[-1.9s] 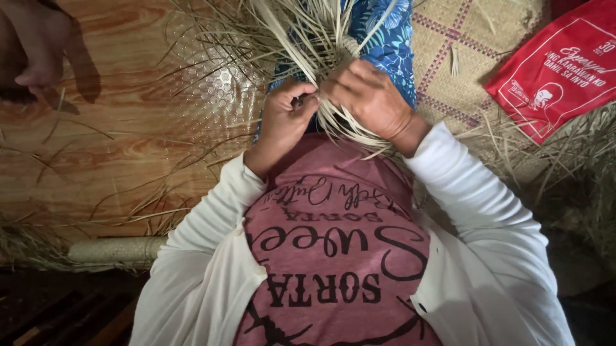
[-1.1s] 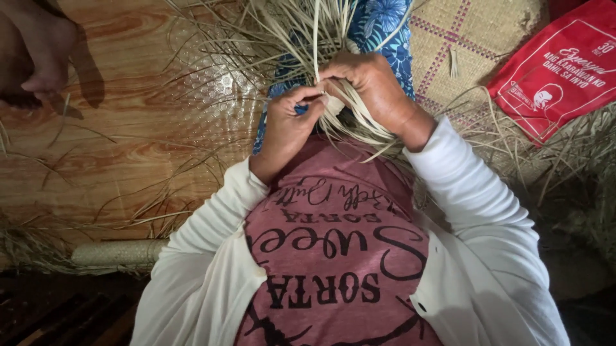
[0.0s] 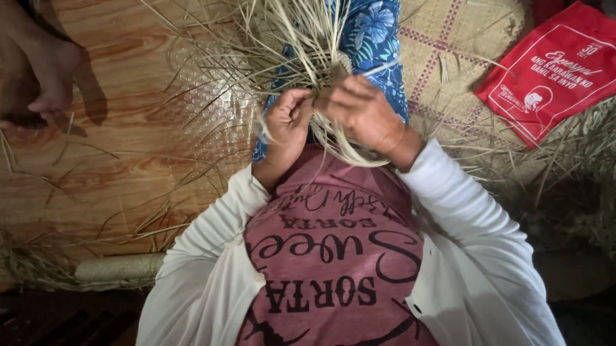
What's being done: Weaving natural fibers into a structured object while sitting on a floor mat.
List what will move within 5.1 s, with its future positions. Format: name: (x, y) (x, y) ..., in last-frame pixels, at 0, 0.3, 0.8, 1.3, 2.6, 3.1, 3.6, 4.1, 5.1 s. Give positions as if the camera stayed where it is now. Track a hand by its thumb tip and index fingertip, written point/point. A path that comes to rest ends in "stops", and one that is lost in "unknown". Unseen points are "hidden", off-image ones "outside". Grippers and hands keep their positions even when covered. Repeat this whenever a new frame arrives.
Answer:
left hand: (308, 99)/(313, 95) (315, 102)/(319, 97) (312, 101)/(317, 100) (319, 105)/(320, 98) (314, 93)/(318, 98) (323, 105)/(321, 95) (319, 100)/(313, 88) stops
right hand: (319, 107)/(315, 104) (317, 103)/(315, 93) (322, 117)/(321, 114) (313, 69)/(310, 59) (325, 110)/(322, 109) (306, 80)/(301, 73) (330, 87)/(321, 78) (324, 83)/(321, 80) (330, 81)/(321, 76)

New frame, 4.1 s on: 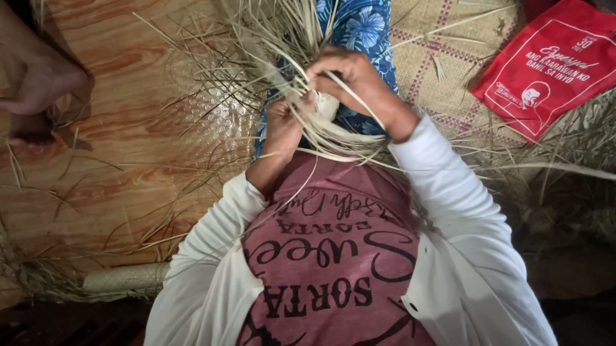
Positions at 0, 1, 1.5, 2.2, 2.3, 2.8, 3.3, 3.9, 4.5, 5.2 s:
left hand: (312, 104)/(312, 94) (309, 102)/(305, 91) (313, 105)/(310, 94) (319, 85)/(311, 75) (306, 63)/(302, 63) outside/(180, 2) (265, 92)/(265, 83) (299, 44)/(312, 18) (274, 126)/(288, 93) (296, 103)/(293, 100)
right hand: (313, 88)/(310, 85) (320, 86)/(310, 81) (313, 90)/(317, 86) (310, 135)/(298, 121) (328, 150)/(318, 148) (507, 173)/(486, 151) (547, 110)/(562, 91) (313, 147)/(322, 145) (321, 140)/(324, 139) (278, 104)/(278, 112)

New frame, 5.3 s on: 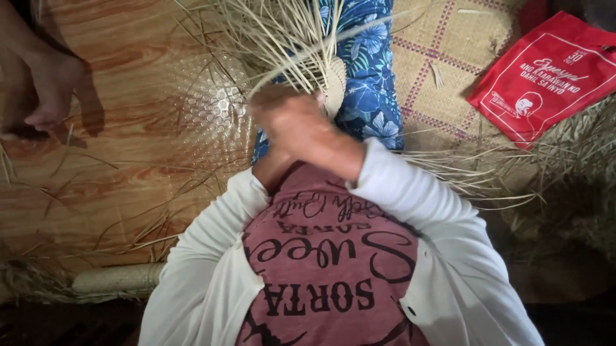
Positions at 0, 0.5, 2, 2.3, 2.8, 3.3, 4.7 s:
left hand: (272, 105)/(259, 106) (326, 99)/(323, 100) (300, 108)/(300, 108) (307, 110)/(307, 101) (303, 105)/(305, 104) (298, 111)/(298, 111) (311, 110)/(312, 102)
right hand: (260, 119)/(264, 127) (234, 147)/(231, 147) (310, 85)/(305, 84) (300, 97)/(301, 101) (322, 65)/(319, 53) (318, 115)/(302, 101) (302, 98)/(298, 101)

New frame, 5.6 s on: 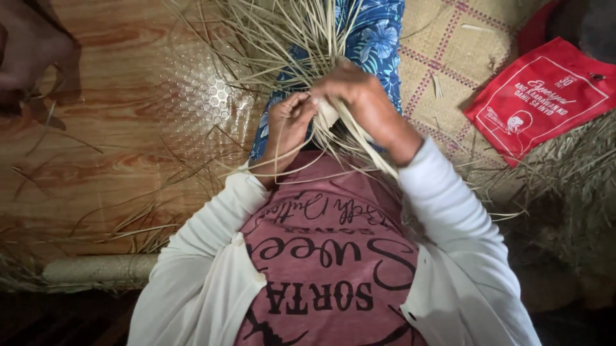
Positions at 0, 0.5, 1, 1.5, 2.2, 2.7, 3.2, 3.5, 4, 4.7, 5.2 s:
left hand: (318, 108)/(318, 101) (323, 103)/(319, 92) (322, 102)/(320, 96) (324, 103)/(321, 88) (319, 100)/(319, 96) (323, 99)/(320, 89) (314, 102)/(311, 105) (322, 100)/(317, 102) (328, 98)/(324, 92) (314, 89)/(311, 89) outside
right hand: (314, 90)/(307, 88) (319, 91)/(318, 88) (314, 74)/(308, 75) (322, 89)/(317, 78) (307, 69)/(297, 63) (325, 87)/(326, 85) (330, 106)/(324, 109) (314, 70)/(310, 66) (324, 87)/(321, 77) (302, 158)/(307, 132) (476, 169)/(471, 153)

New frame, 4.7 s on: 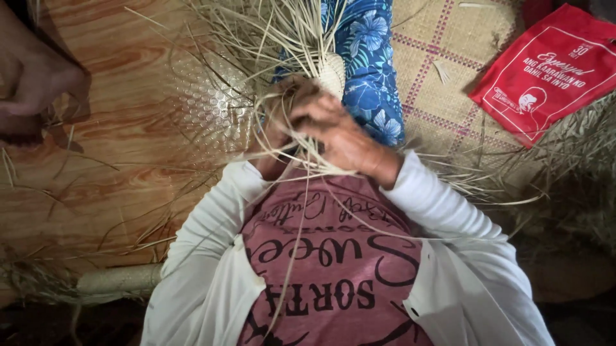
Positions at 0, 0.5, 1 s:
left hand: (302, 89)/(299, 90) outside (303, 91)/(296, 115)
right hand: (297, 159)/(298, 133) (483, 154)/(478, 136) (470, 90)/(470, 62)

